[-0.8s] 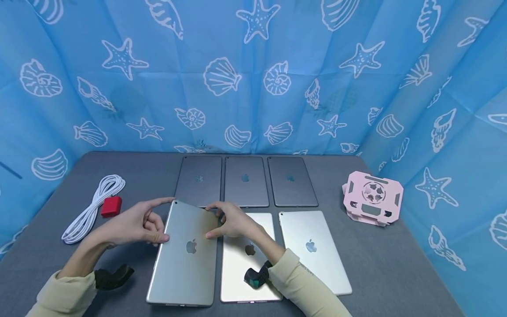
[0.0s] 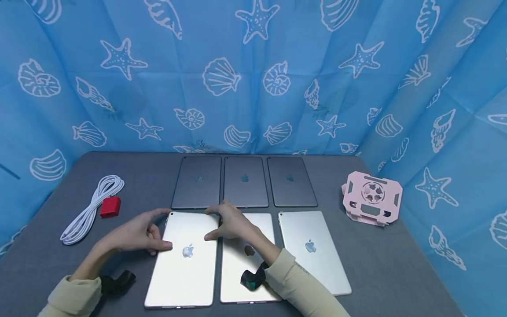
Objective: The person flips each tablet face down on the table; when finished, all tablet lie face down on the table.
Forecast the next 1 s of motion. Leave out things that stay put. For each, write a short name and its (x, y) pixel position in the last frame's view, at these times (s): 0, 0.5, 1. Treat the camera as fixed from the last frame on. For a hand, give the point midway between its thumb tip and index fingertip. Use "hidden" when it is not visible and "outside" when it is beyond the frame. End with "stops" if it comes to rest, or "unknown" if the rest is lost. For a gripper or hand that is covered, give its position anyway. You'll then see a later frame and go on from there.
right hand: (208, 226) (209, 227) (219, 219)

